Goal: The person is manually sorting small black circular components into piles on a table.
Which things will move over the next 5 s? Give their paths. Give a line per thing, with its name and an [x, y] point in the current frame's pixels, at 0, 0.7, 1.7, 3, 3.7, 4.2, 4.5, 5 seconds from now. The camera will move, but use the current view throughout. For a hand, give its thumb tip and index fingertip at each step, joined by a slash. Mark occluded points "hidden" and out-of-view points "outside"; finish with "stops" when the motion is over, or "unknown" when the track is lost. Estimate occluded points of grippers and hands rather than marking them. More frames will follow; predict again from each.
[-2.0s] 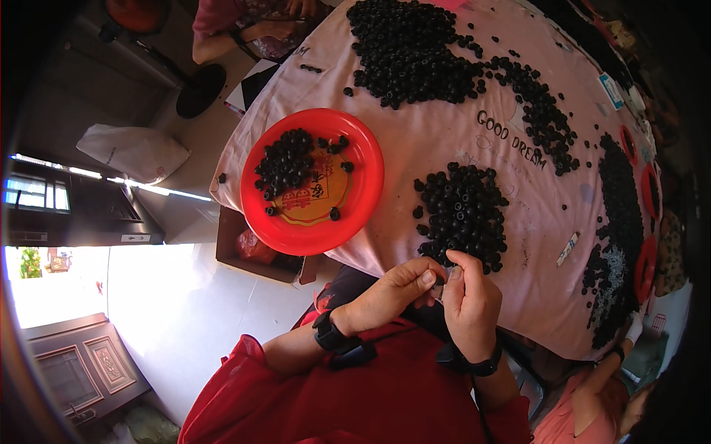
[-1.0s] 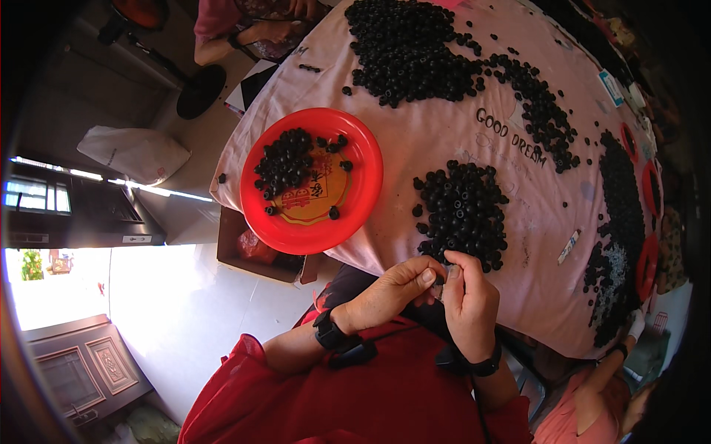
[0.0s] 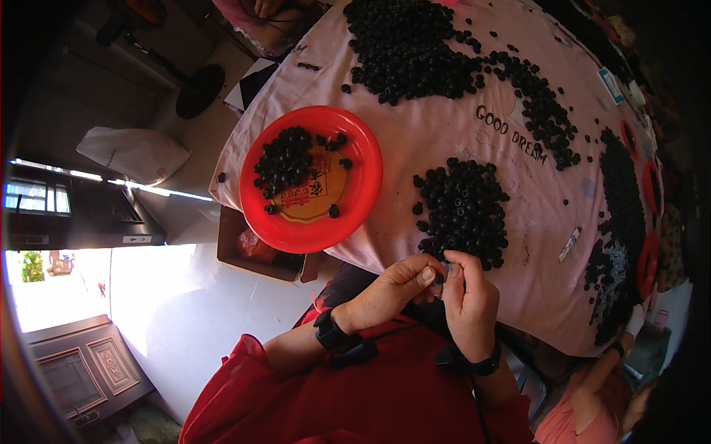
small black ring component: [439, 277] [438, 279] [428, 278] [310, 200] stops
small black ring component: [418, 208] [418, 208] [418, 208] [418, 208] [418, 208] [425, 222] [429, 232] [438, 250]
small metal trimming blade: [442, 289] [441, 290] [470, 284] [470, 282] [453, 279] [458, 280] [461, 283] [463, 290]
left hand: [433, 270]/[447, 279] [432, 272]/[446, 279] [422, 270]/[435, 280] [391, 241]/[392, 220] [426, 255]/[423, 239] [411, 220]/[413, 209] [410, 220]/[408, 211] [428, 249]/[446, 245]

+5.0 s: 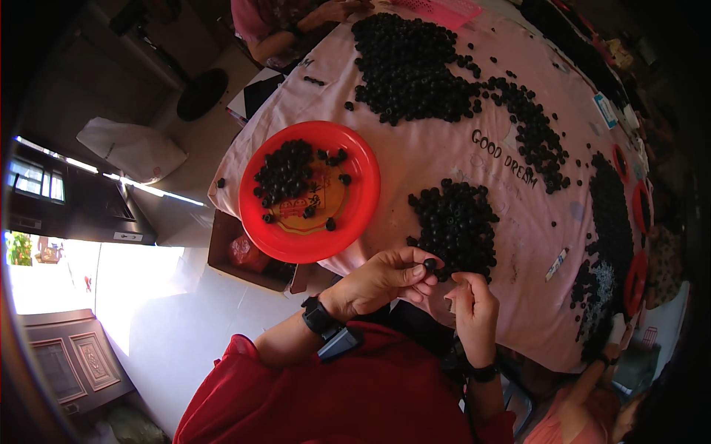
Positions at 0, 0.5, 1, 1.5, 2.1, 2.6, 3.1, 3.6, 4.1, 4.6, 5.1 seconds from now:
small black ring component: [430, 265] [439, 281] [436, 282] [432, 289] [432, 292] [431, 294] [432, 294] [431, 296] [426, 309] [429, 291] [429, 290]
small metal trimming blade: [452, 305] [445, 312] [436, 316] [445, 311] [440, 307] [437, 307] [436, 307] [434, 307] [464, 297] [454, 305] [450, 307]
left hand: [420, 264]/[437, 261] [431, 284]/[445, 284] [426, 279]/[440, 283] [426, 286]/[439, 288] [425, 285]/[439, 293] [426, 287]/[440, 295] [426, 289]/[442, 296] [426, 291]/[440, 298] [421, 303]/[433, 311] [419, 285]/[438, 284] [420, 286]/[437, 284]
right hand: [461, 283]/[455, 278] [456, 290]/[449, 276] [446, 295]/[445, 279] [454, 291]/[451, 277] [453, 282]/[452, 264] [451, 281]/[451, 262] unknown

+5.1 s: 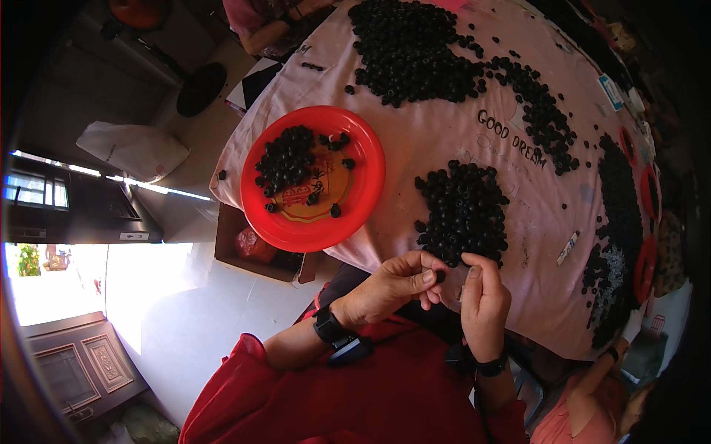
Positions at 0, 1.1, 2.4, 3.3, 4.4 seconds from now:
small metal trimming blade: [461, 293] [444, 301] [444, 296] [440, 296] [436, 303]
left hand: [429, 272]/[447, 270] [430, 267]/[442, 286] [431, 274]/[446, 283] [427, 278]/[442, 289] [425, 269]/[437, 286]
right hand: [475, 269]/[467, 258] [449, 276]/[449, 266] [455, 267]/[455, 258] [451, 271]/[450, 262] [437, 280]/[440, 275]

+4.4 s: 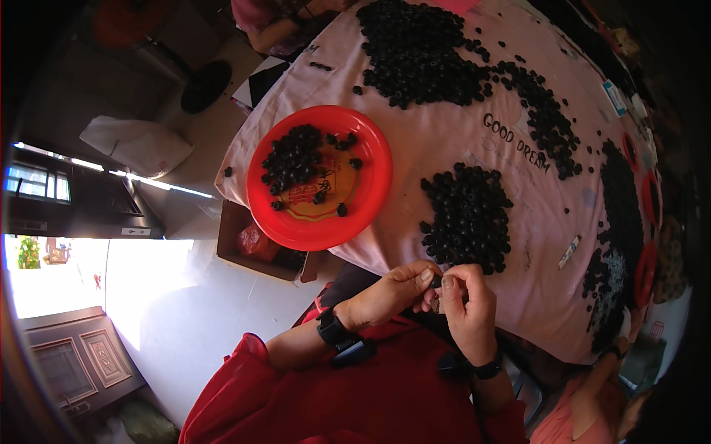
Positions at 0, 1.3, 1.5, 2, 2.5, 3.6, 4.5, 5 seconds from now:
small black ring component: [437, 282] [440, 288] [441, 289] [433, 267] hidden hidden hidden hidden
small black ring component: [425, 228] [425, 228] [425, 228] [425, 228] [425, 228] [452, 273] [444, 282] [443, 282]
small metal trimming blade: [440, 303] [450, 305] [450, 308] [438, 317] [460, 298] [442, 310] stops
left hand: [429, 270]/[441, 286] [437, 271]/[445, 294] [434, 274]/[447, 296] [425, 259]/[439, 274] [376, 213]/[396, 202] [443, 269]/[455, 271] [434, 277]/[449, 280] [436, 283]/[447, 285]
right hand: [442, 280]/[445, 276] [457, 273]/[454, 281] [456, 275]/[449, 283] [441, 286]/[443, 271] [464, 273]/[460, 260] [448, 287]/[453, 262] [449, 287]/[451, 274] [448, 283]/[450, 277]

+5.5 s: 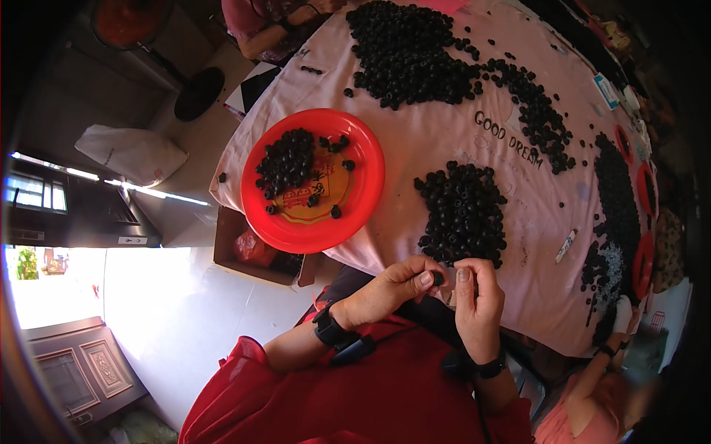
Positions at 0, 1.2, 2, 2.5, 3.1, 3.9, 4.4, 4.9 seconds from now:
small black ring component: [437, 279] [438, 286] [434, 295] [431, 282] [433, 282] hidden hidden hidden
small metal trimming blade: [452, 299] [442, 298] [454, 288] [458, 293] [439, 310] [466, 293] [466, 293] [470, 285]
left hand: [433, 278]/[447, 280] [433, 284]/[445, 288] [431, 290]/[440, 294] [425, 280]/[442, 284] [426, 276]/[441, 285] [327, 206]/[354, 189] [422, 246]/[419, 235] [423, 248]/[420, 236]
right hand: [459, 272]/[458, 267] [452, 269]/[452, 263] [467, 261]/[464, 258] [468, 266]/[463, 263] [443, 279]/[444, 275] [475, 265]/[468, 263] [475, 265]/[470, 262] [479, 258]/[473, 255]

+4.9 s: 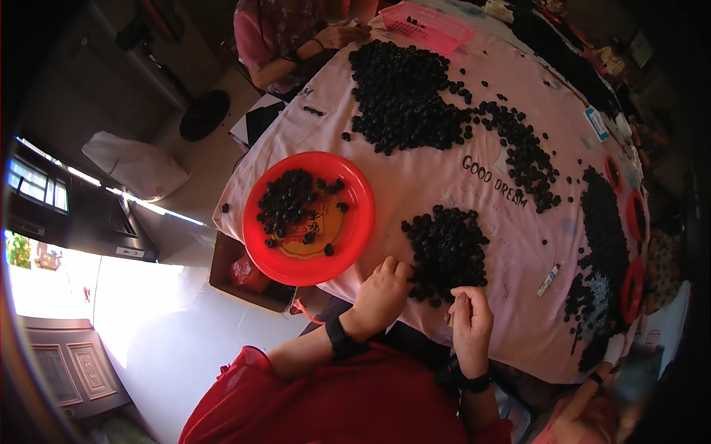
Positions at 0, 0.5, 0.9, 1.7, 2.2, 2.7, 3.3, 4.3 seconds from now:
small black ring component: hidden [435, 286] [433, 290] [433, 303] [432, 307] [428, 310] stops
small metal trimming blade: [450, 319] [452, 313] [450, 318] [434, 333] [426, 339] [437, 327] [433, 322] [430, 325]
left hand: [408, 284]/[406, 273] [430, 287]/[437, 280] [424, 286]/[439, 285] [424, 297]/[438, 301] [423, 305]/[438, 307] [424, 306]/[439, 311] [424, 310]/[436, 314] [422, 313]/[432, 315]
right hand: [459, 295]/[454, 292] [460, 287]/[455, 285] [459, 291]/[454, 288] [439, 307]/[440, 295] [436, 313]/[437, 301] [447, 299]/[445, 286] [446, 296]/[444, 283] [442, 297]/[438, 287]

